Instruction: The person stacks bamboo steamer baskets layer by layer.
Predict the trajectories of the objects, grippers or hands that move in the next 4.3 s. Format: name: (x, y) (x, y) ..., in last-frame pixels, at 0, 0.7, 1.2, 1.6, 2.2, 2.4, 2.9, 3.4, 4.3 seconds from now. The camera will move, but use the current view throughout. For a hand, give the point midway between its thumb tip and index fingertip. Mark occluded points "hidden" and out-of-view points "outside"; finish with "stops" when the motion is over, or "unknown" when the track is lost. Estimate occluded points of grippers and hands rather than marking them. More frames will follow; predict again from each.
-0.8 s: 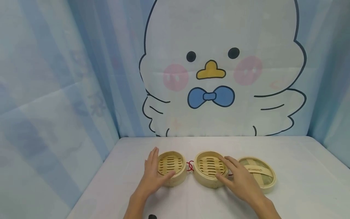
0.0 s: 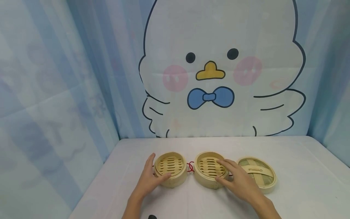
bamboo steamer basket with red handles: (212, 169) (212, 169) (212, 169) (212, 169) (212, 169) (212, 169) (211, 169) (211, 168) (209, 160)
right hand: (216, 168) (216, 171) (217, 173) (218, 177) (217, 179) (217, 179) (217, 179) (216, 177) (213, 169)

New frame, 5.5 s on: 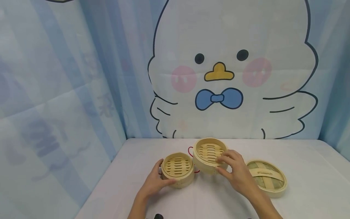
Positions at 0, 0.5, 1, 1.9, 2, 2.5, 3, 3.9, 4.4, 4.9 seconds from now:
bamboo steamer basket with red handles: (211, 155) (208, 154) (205, 153) (199, 153) (199, 153) (195, 153) (189, 153) (181, 156) (179, 157) (177, 157)
right hand: (215, 164) (213, 164) (210, 162) (205, 163) (204, 162) (200, 162) (194, 162) (186, 164) (184, 165) (182, 166)

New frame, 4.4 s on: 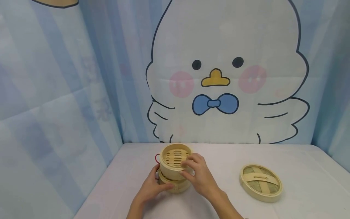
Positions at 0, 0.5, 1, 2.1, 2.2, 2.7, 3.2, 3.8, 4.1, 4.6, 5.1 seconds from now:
left hand: (168, 172) (168, 173) (168, 173) (168, 173) (168, 173) (168, 173) (164, 168) (162, 166) (163, 165) (165, 164) unknown
right hand: (181, 169) (179, 170) (177, 171) (177, 172) (177, 172) (177, 172) (181, 168) (190, 167) (193, 166) (203, 166) (210, 166)

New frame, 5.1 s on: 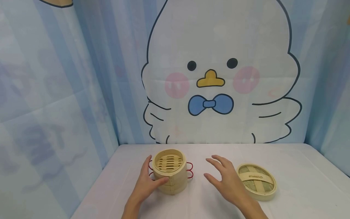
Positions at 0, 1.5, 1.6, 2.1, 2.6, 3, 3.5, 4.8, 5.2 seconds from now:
right hand: (206, 166) (223, 166) (225, 166) (231, 166) (236, 167) (239, 167) (245, 169) (252, 169) (255, 172)

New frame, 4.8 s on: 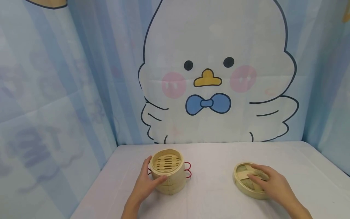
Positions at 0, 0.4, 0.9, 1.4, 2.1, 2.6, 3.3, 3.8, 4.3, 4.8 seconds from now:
woven bamboo steamer lid: (254, 179) (254, 179) (254, 179) (254, 179) (254, 179) (254, 179) (254, 178) (251, 174) (246, 170) (238, 165)
right hand: (250, 168) (253, 171) (252, 173) (252, 174) (252, 173) (252, 174) (253, 172) (250, 168) (245, 165) (239, 160)

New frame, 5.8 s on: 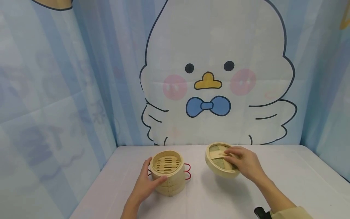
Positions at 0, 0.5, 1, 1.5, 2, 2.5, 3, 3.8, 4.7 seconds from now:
woven bamboo steamer lid: (223, 159) (213, 154) (206, 152) (198, 151) (192, 151) (186, 152) (180, 153) (172, 156) (166, 159)
right hand: (225, 154) (215, 150) (208, 147) (200, 146) (193, 146) (187, 147) (183, 149) (175, 150) (168, 153)

